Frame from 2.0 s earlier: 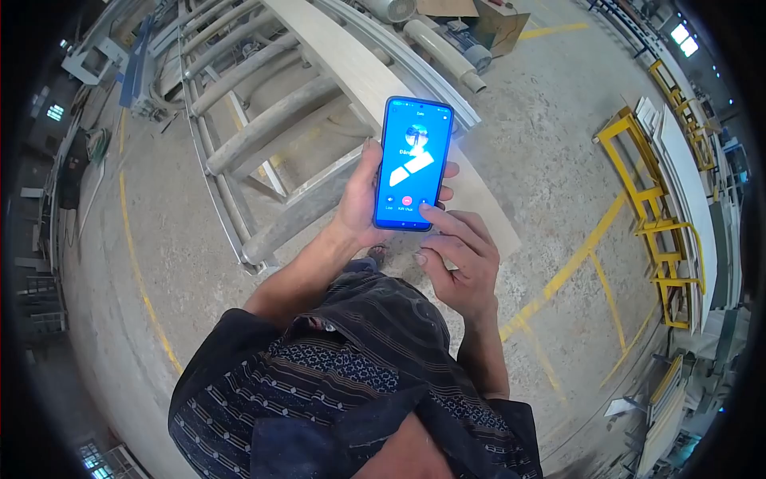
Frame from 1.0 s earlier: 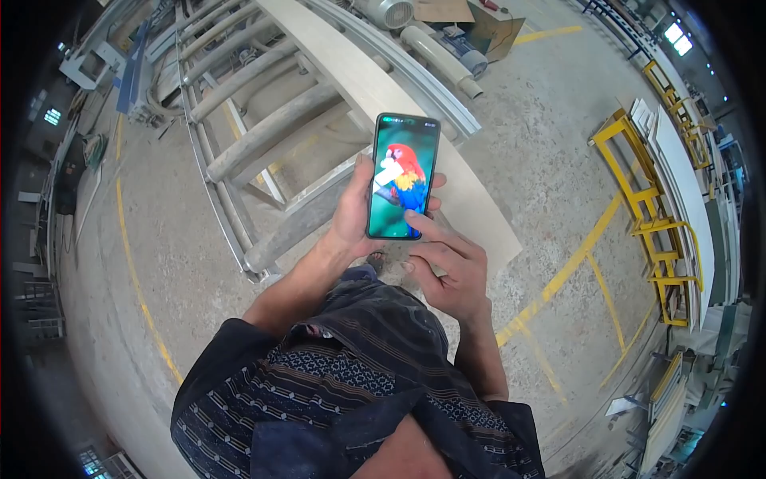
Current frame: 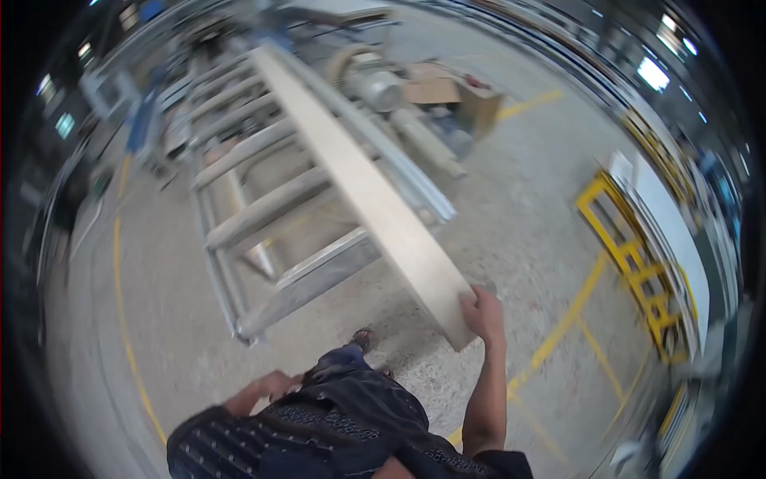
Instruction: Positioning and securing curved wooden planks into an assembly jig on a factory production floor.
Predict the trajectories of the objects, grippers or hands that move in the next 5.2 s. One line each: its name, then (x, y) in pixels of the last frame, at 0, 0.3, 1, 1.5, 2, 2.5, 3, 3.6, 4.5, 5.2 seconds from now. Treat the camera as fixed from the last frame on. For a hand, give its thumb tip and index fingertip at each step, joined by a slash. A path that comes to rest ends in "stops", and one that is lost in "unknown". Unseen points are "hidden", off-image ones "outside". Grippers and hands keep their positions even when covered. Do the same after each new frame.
stack of long pale wooden planks: (353, 174) (339, 174) (335, 158) (334, 163) (329, 157) (357, 180) outside outside hidden hidden
left hand: (299, 389)/(296, 378) (327, 365)/(324, 368) (322, 240)/(328, 246) (288, 185)/(292, 193) (300, 134)/(312, 146) (308, 158)/(324, 157) unknown
right hand: (462, 297)/(467, 290) (458, 289)/(461, 287) (444, 276)/(446, 281) (485, 328)/(475, 325) (442, 300)/(446, 293) (451, 402)/(480, 384) outside outside outside unknown

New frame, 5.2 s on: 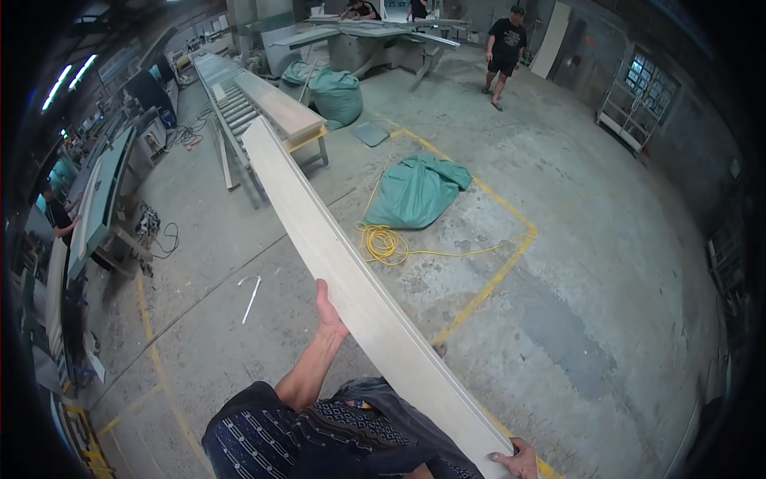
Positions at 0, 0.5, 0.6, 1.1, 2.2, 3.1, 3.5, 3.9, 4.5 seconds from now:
stack of long pale wooden planks: (365, 305) (442, 194) (447, 181) (467, 118) (447, 61) (421, 43) (396, 41) (379, 39) (377, 36)
left hand: (322, 279)/(349, 271) (402, 176)/(419, 174) (411, 167)/(426, 167) (442, 106)/(452, 109) (433, 57)/(440, 59) (411, 42)/(416, 45) (394, 40)/(398, 43) (404, 42)/(405, 48) (385, 40)/(382, 44)
right hand: (492, 455)/(507, 441) (562, 306)/(566, 305) (567, 282)/(570, 282) (561, 186)/(565, 188) (506, 89)/(511, 94) (469, 58)/(472, 64) (434, 48)/(440, 55) (407, 46)/(410, 52) (400, 43)/(401, 50)

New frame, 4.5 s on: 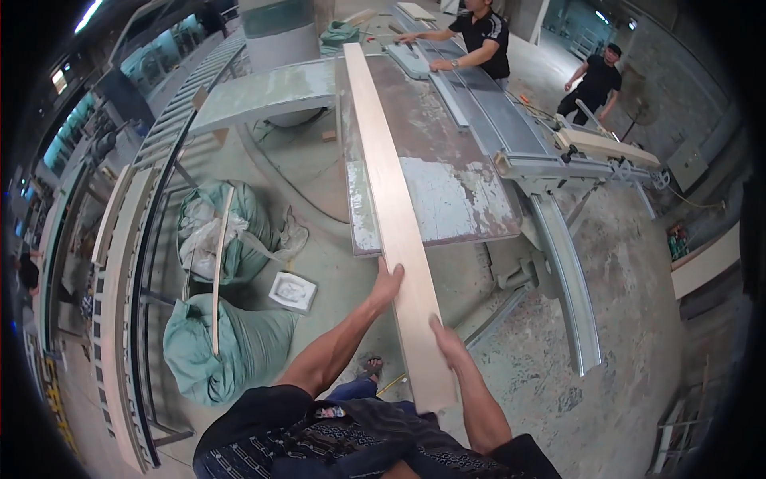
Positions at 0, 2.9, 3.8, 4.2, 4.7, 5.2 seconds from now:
stack of long pale wooden planks: (395, 216) (398, 89) stops
stack of short pale wooden planks: (111, 213) (111, 213) (111, 213) (106, 224) (95, 254) (81, 287)
left hand: (398, 267)/(388, 262) (144, 435)/(146, 437) (94, 278)/(105, 285) (100, 259)/(109, 262) (92, 297)/(99, 301) (92, 359)/(98, 359)
right hand: (432, 319)/(428, 329) (184, 379)/(188, 383) (121, 286)/(123, 272) (120, 290)/(122, 275) (103, 252)/(112, 258) (96, 298)/(100, 297)

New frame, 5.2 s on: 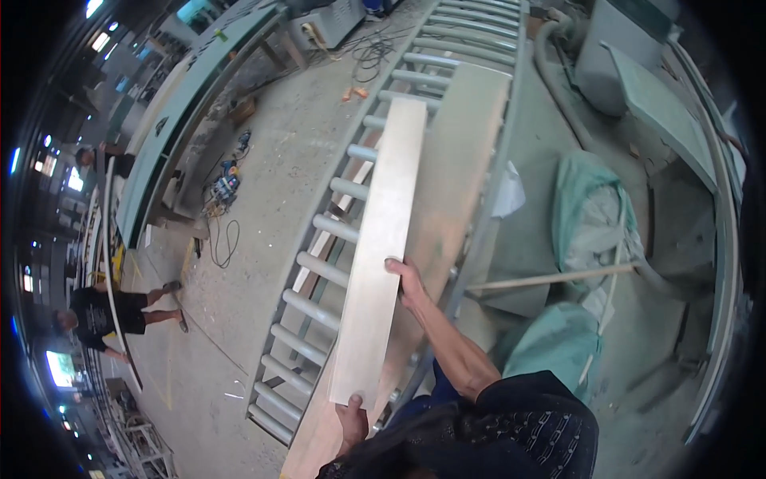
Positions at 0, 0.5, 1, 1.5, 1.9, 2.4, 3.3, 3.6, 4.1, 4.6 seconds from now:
stack of short pale wooden planks: (383, 245) (585, 340) (656, 432) (641, 461) (677, 417) (722, 337) (737, 275) (733, 245) (726, 218) (710, 174)
left hand: (358, 396)/(350, 379) (416, 425)/(412, 415) (647, 422)/(657, 396) (641, 426)/(646, 425) (677, 389)/(680, 391) (717, 319)/(717, 328) (732, 278)/(725, 285) (727, 244)/(721, 251) (712, 179)/(709, 188) (706, 190)/(702, 198)
right hand: (388, 262)/(382, 253) (516, 440)/(572, 369) outside/(656, 452) outside/(632, 460) (659, 452)/(661, 430) (705, 386)/(705, 370) (732, 322)/(725, 312) (730, 303)/(726, 291) (729, 277)/(722, 268) (729, 258)/(730, 251)

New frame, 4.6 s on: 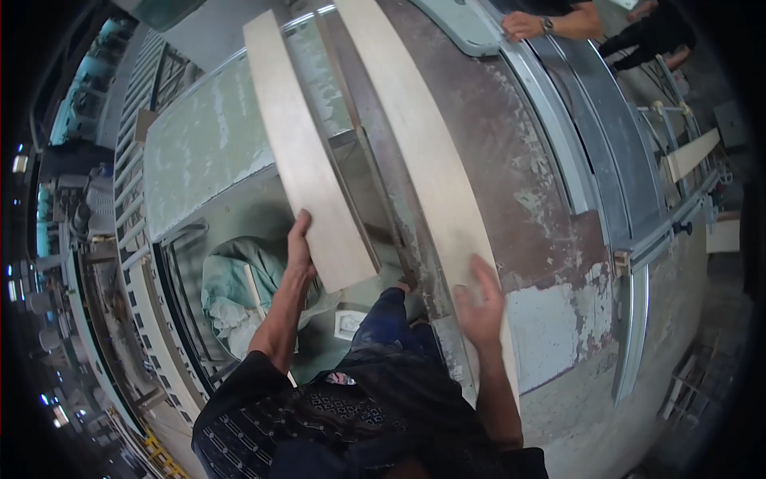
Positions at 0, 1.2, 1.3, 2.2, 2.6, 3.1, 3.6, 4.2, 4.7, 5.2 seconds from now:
stack of long pale wooden planks: (443, 180) (484, 341) (485, 340) (454, 344) (442, 329) (440, 260) (451, 215) (456, 219) (448, 225) (462, 245)
stack of short pale wooden planks: (305, 162) (301, 135) stops
left hand: (304, 210)/(328, 209) (424, 228)/(492, 222) (425, 227)/(491, 222) (394, 132)/(398, 143) (383, 141)/(388, 150) (382, 157)/(386, 167) (411, 162)/(411, 169) (417, 160)/(418, 171) (399, 153)/(398, 163) (405, 149)/(398, 163)
right hand: (459, 288)/(473, 259) (466, 391)/(517, 382) (466, 392)/(516, 381) (458, 421)/(501, 408) (439, 417)/(482, 401) (452, 413)/(493, 399) (466, 403)/(517, 387) (475, 395)/(520, 383) (467, 398)/(517, 385) (466, 400)/(517, 386)

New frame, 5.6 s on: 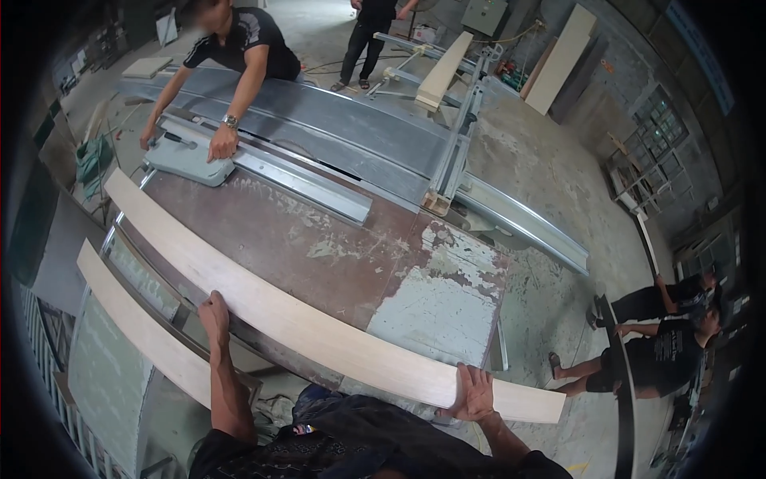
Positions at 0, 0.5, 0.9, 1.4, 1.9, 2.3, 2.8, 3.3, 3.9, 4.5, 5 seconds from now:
stack of long pale wooden planks: (305, 329) (305, 333) (305, 332) (292, 325) (286, 320) (270, 309) (266, 307) (271, 310) (271, 311) (289, 324) (290, 325)
left hand: (213, 293)/(219, 307) (210, 289)/(216, 305) (193, 254)/(176, 269) (194, 249)/(172, 268) (194, 250)/(171, 268) (197, 250)/(177, 266) (193, 252)/(178, 265) (193, 252)/(176, 266) stops
right hand: (438, 413)/(462, 366) (438, 416)/(461, 366) (469, 388)/(487, 368) (476, 386)/(486, 381) (478, 381)/(486, 377) (478, 380)/(487, 377) (480, 376)/(487, 375) (484, 377)/(485, 377) stops

